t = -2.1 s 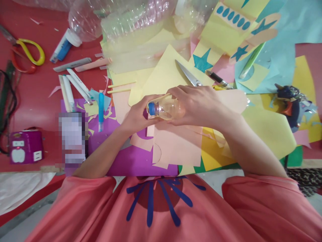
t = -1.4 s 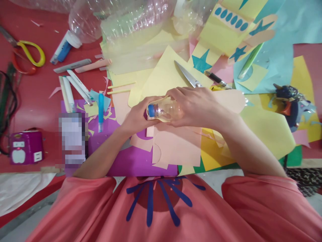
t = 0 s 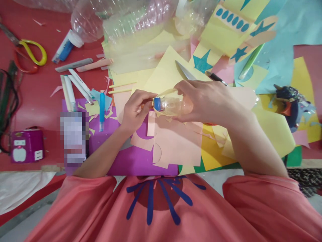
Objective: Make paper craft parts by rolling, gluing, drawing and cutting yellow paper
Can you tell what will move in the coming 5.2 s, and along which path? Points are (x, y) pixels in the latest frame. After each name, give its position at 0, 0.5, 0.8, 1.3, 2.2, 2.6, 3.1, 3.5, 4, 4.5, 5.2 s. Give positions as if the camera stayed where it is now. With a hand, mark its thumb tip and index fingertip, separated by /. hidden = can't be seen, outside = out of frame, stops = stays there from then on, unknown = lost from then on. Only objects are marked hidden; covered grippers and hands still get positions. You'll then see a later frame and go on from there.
plastic bottle wrapped in peach paper: (205, 103) (209, 103) (210, 103) (210, 103) (206, 102) (206, 101) (210, 102) (212, 102) stops
small yellow paper piece: (162, 114) (164, 119) (165, 121) (165, 120) (162, 115) stops
left hand: (153, 103)/(158, 99) (155, 107)/(159, 106) (155, 107)/(159, 108) (156, 105)/(158, 107) (154, 101)/(152, 100) (153, 99)/(152, 100) (162, 112)/(155, 109) (160, 111)/(155, 113) (157, 109)/(149, 119) (163, 114)/(154, 110) (157, 108)/(148, 115)
right hand: (174, 115)/(176, 95) (176, 116)/(176, 100) (177, 118)/(176, 103) (175, 118)/(175, 102) (173, 115)/(174, 92) (173, 114)/(174, 93) (173, 114)/(178, 93) (172, 112)/(178, 94) (174, 112)/(175, 97) (174, 115)/(178, 93) (174, 115)/(178, 95)

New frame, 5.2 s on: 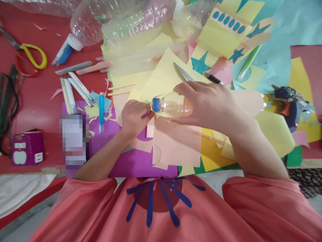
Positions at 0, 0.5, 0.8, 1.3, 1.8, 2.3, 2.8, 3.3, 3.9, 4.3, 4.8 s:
plastic bottle wrapped in peach paper: (210, 104) (217, 102) (218, 101) (216, 101) (214, 102) stops
left hand: (156, 109)/(147, 117) (153, 103)/(151, 107) (155, 103)/(152, 106) (157, 105)/(150, 108) (157, 105)/(148, 110) (158, 106)/(147, 112) (159, 108)/(150, 113) (160, 108)/(147, 115) (161, 109)/(148, 115) (161, 112)/(148, 110) (151, 101)/(151, 100)
right hand: (173, 116)/(176, 96) (172, 113)/(175, 96) (172, 111)/(175, 94) (171, 111)/(174, 94) (170, 112)/(172, 97) (171, 113)/(170, 99) (173, 111)/(174, 95) stops

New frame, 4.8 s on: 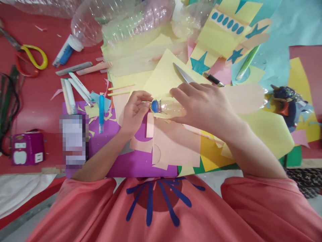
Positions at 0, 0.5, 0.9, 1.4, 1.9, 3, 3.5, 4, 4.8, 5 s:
plastic bottle wrapped in peach paper: (211, 102) (209, 103) (209, 103) (189, 122) (188, 124) (214, 107) (265, 68) (258, 84) stops
small yellow paper piece: (161, 116) (160, 116) (160, 117) (149, 127) (148, 128) (159, 115) (160, 115) (163, 120) (166, 117) (167, 118)
black pen: (215, 80) (215, 80) (215, 80) (215, 80) (215, 80) (215, 80) (215, 80) (219, 76) hidden (267, 78)
left hand: (150, 101)/(151, 100) (154, 103)/(152, 105) (152, 103)/(151, 105) (130, 98)/(153, 95) (141, 101)/(147, 94) (152, 104)/(148, 98) (153, 109)/(158, 102) (158, 115)/(160, 103) (167, 124)/(164, 106) (170, 126)/(164, 106)
right hand: (170, 112)/(172, 96) (169, 114)/(170, 99) (169, 114)/(170, 99) (155, 127)/(163, 114) (154, 127)/(158, 112) (173, 113)/(177, 91) (222, 66)/(244, 33) (221, 77)/(218, 75) (287, 11)/(267, 11) (225, 49)/(211, 68)

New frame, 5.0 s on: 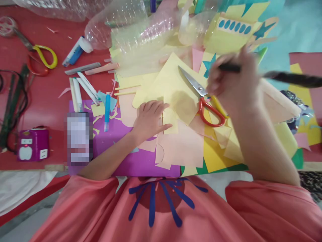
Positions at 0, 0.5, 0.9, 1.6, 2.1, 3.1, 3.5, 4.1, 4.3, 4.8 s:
black pen: hidden (212, 104) (225, 95) (205, 103) (206, 102) (206, 104) (205, 106) (206, 106) (203, 107) (202, 108)
left hand: (173, 126)/(168, 107) (168, 124)/(167, 107) (166, 122)/(166, 103) (168, 124)/(168, 105) (168, 124)/(168, 105) (172, 126)/(167, 106) stops
right hand: (230, 53)/(216, 70) (182, 96)/(186, 105) (202, 82)/(201, 92) (178, 104)/(187, 110) (179, 105)/(188, 111) (180, 105)/(187, 112) (179, 105)/(186, 112) (178, 104)/(185, 111) (178, 106)/(185, 111) (176, 106)/(183, 112)

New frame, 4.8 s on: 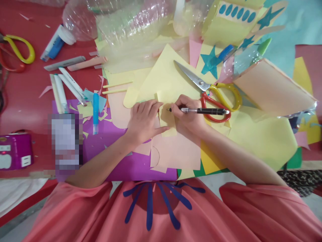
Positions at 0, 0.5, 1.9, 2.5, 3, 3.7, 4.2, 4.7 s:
right hand: (171, 106)/(179, 112) (168, 107)/(177, 113) (164, 110)/(172, 115) (164, 111)/(173, 117) (165, 112)/(174, 118) (171, 111)/(181, 116) stops

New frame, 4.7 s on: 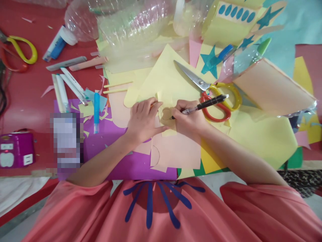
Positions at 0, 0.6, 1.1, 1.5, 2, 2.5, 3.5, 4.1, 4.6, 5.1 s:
black pen: (200, 106) (206, 103) (204, 104) (212, 107) (199, 113) (198, 115) (198, 117) (196, 117) stops
left hand: (167, 128)/(162, 106) (167, 127)/(163, 106) (167, 127)/(163, 106) (166, 124)/(161, 102) (165, 125)/(162, 100) (167, 128)/(162, 100) (167, 130)/(162, 100) (164, 129)/(162, 100) (158, 117)/(163, 101) (160, 118)/(163, 101)
right hand: (173, 111)/(183, 116) (177, 108)/(186, 114) (177, 108)/(186, 114) (181, 96)/(184, 104) (170, 108)/(179, 116) (169, 112)/(180, 118) (169, 113)/(179, 119) (167, 120)/(177, 124) (167, 119)/(177, 123) (167, 121)/(177, 126)

